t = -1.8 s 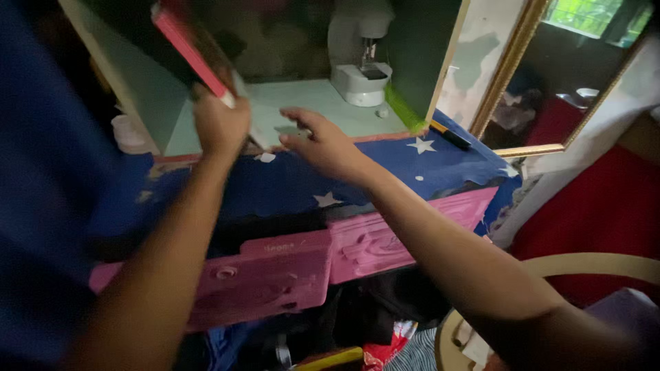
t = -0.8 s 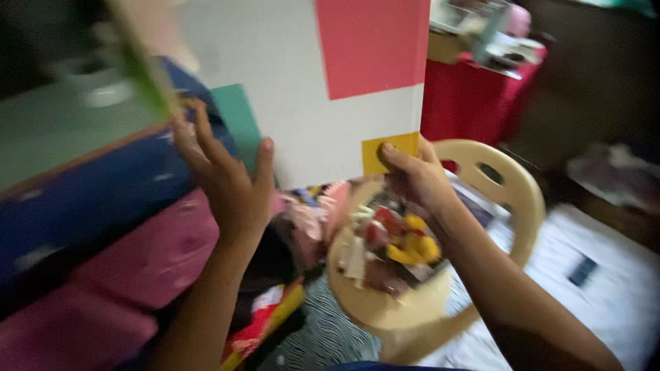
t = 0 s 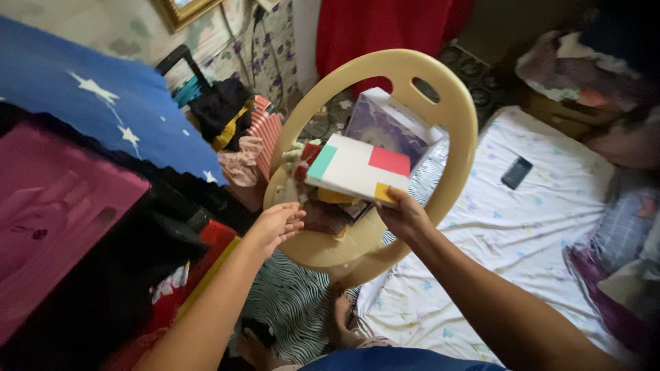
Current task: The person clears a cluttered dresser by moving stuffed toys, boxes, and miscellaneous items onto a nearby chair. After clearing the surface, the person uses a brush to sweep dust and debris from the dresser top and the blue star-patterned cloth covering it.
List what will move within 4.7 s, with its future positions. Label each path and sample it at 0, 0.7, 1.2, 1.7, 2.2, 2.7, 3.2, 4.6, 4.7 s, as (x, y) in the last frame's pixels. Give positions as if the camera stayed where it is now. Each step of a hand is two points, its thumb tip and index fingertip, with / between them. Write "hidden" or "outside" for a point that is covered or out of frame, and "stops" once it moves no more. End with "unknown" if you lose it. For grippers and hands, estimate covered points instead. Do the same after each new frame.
left hand: (293, 208)/(298, 205) (278, 212)/(279, 207) (276, 183)/(270, 176) outside outside outside outside outside outside
right hand: (391, 187)/(383, 187) (358, 190)/(357, 195) (358, 164)/(383, 144) (150, 91)/(144, 80) outside outside outside outside outside

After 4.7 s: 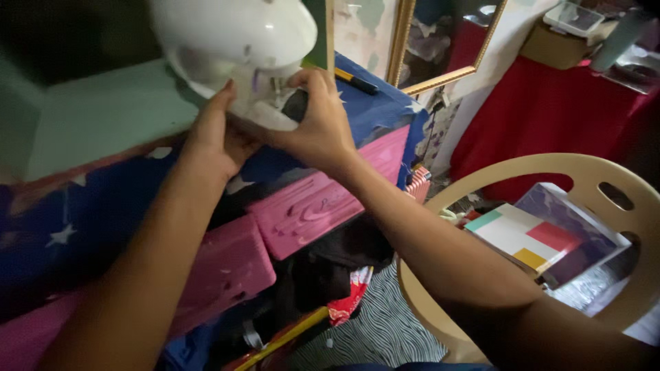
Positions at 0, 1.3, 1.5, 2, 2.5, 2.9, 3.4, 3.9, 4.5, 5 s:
white mini sewing machine: (239, 52) (615, 194) (611, 244) (541, 303) (521, 297) (509, 308) (513, 303) stops
blue and yellow packet: hidden hidden hidden hidden hidden hidden hidden (273, 16) (260, 10) (258, 29)
left hand: (230, 84)/(249, 88) (568, 185)/(552, 184) (539, 195)/(522, 190) (490, 194)/(477, 183) (468, 197)/(461, 191) (461, 210)/(454, 207) (495, 173)/(497, 162) (342, 60)/(334, 38) (273, 35)/(241, 3) (278, 39)/(250, 8)
right hand: (258, 126)/(297, 80) (604, 251)/(580, 236) (584, 289)/(562, 277) (521, 332)/(513, 330) (499, 315)/(489, 315) (488, 329)/(493, 329) (517, 217)/(521, 213) (382, 31)/(361, 56) (316, 83)/(310, 78) (334, 73)/(320, 63)

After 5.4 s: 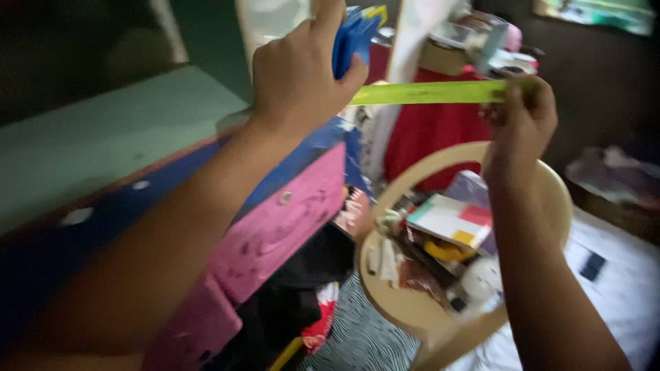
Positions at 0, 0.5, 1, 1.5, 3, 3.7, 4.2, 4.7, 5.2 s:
neon green ruler: (433, 93) (524, 222) (559, 242) (501, 238) (474, 228) hidden hidden hidden hidden
blue and yellow packet: (355, 41) (466, 159) (444, 180) (464, 172) (486, 191) (511, 206) stops
small white cap: (253, 129) (253, 129) (253, 129) (253, 129) (253, 129) (253, 129) (264, 136) (341, 99) (461, 108)
black and gold makeup brush: (290, 91) (290, 91) (290, 91) (290, 91) (290, 91) (290, 91) (285, 106) (424, 85) (507, 134)
left hand: (355, 58)/outside (443, 158)/(430, 139) (416, 187)/(405, 174) (433, 185)/(425, 167) (410, 208)/(403, 200) (410, 141)/(401, 150) (258, 133)/(258, 129) (343, 104)/(338, 93) (440, 126)/(427, 89)
right hand: (511, 86)/(512, 84) (578, 264)/(579, 256) (617, 276)/(620, 271) (537, 250)/(539, 244) (488, 196)/(510, 191) (405, 120)/(401, 131) (286, 114)/(284, 90) (422, 96)/(422, 91) (512, 132)/(500, 136)

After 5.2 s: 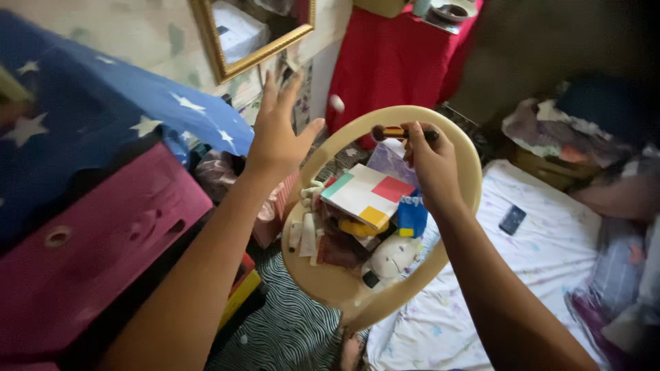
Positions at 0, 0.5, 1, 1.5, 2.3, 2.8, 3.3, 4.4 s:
black and gold makeup brush: (404, 133) (199, 103) outside outside outside outside outside outside
left hand: (319, 124)/(300, 74) (19, 184)/outside outside outside outside outside outside outside
right hand: (415, 128)/(404, 131) (237, 82)/(237, 93) outside outside outside outside outside outside

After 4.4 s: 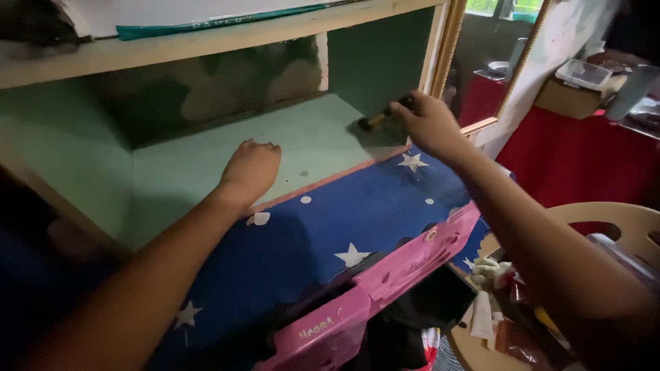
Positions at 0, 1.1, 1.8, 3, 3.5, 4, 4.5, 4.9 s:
black and gold makeup brush: (386, 113) (367, 139) (344, 127) (310, 108) (333, 96) (323, 86) (259, 108) (255, 102)
left hand: (268, 160)/(270, 159) (265, 159)/(273, 156) (260, 162)/(272, 146) (261, 158)/(268, 153) (260, 158)/(264, 162) (259, 158)/(266, 157) (233, 168)/(237, 166) (217, 211)/(196, 185)
right hand: (388, 102)/(393, 106) (382, 113)/(384, 128) (373, 100)/(367, 115) (334, 81)/(325, 96) (332, 83)/(329, 91) (318, 78)/(314, 85) (285, 89)/(283, 98) (278, 83)/(273, 94)

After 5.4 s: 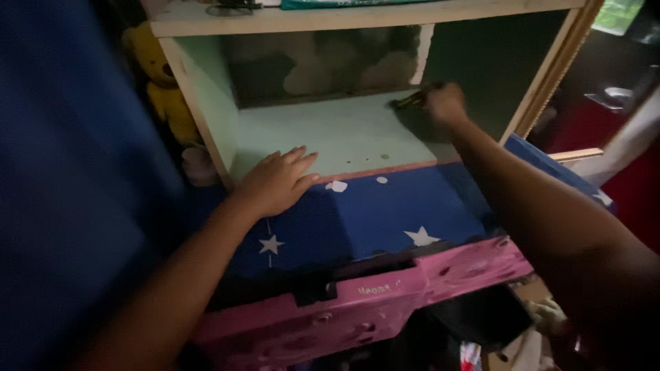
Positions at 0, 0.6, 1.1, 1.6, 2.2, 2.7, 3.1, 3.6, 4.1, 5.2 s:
black and gold makeup brush: (415, 98) (438, 112) (434, 150) (415, 136) (370, 120) (327, 131) (337, 102) (378, 79) (260, 114) (280, 107)
left hand: (316, 177)/(313, 153) (311, 181)/(310, 157) (310, 179)/(307, 156) (307, 171)/(306, 143) (296, 171)/(293, 145) (305, 171)/(292, 148) (299, 168)/(282, 146) (289, 154)/(285, 148) (286, 163)/(271, 158) (288, 203)/(244, 186)
right hand: (423, 84)/(417, 91) (445, 100)/(446, 109) (469, 122)/(474, 130) (419, 123)/(419, 127) (370, 108)/(370, 115) (360, 104)/(359, 114) (362, 83)/(358, 91) (369, 77)/(371, 88) (277, 92)/(280, 114) (282, 97)/(286, 101)

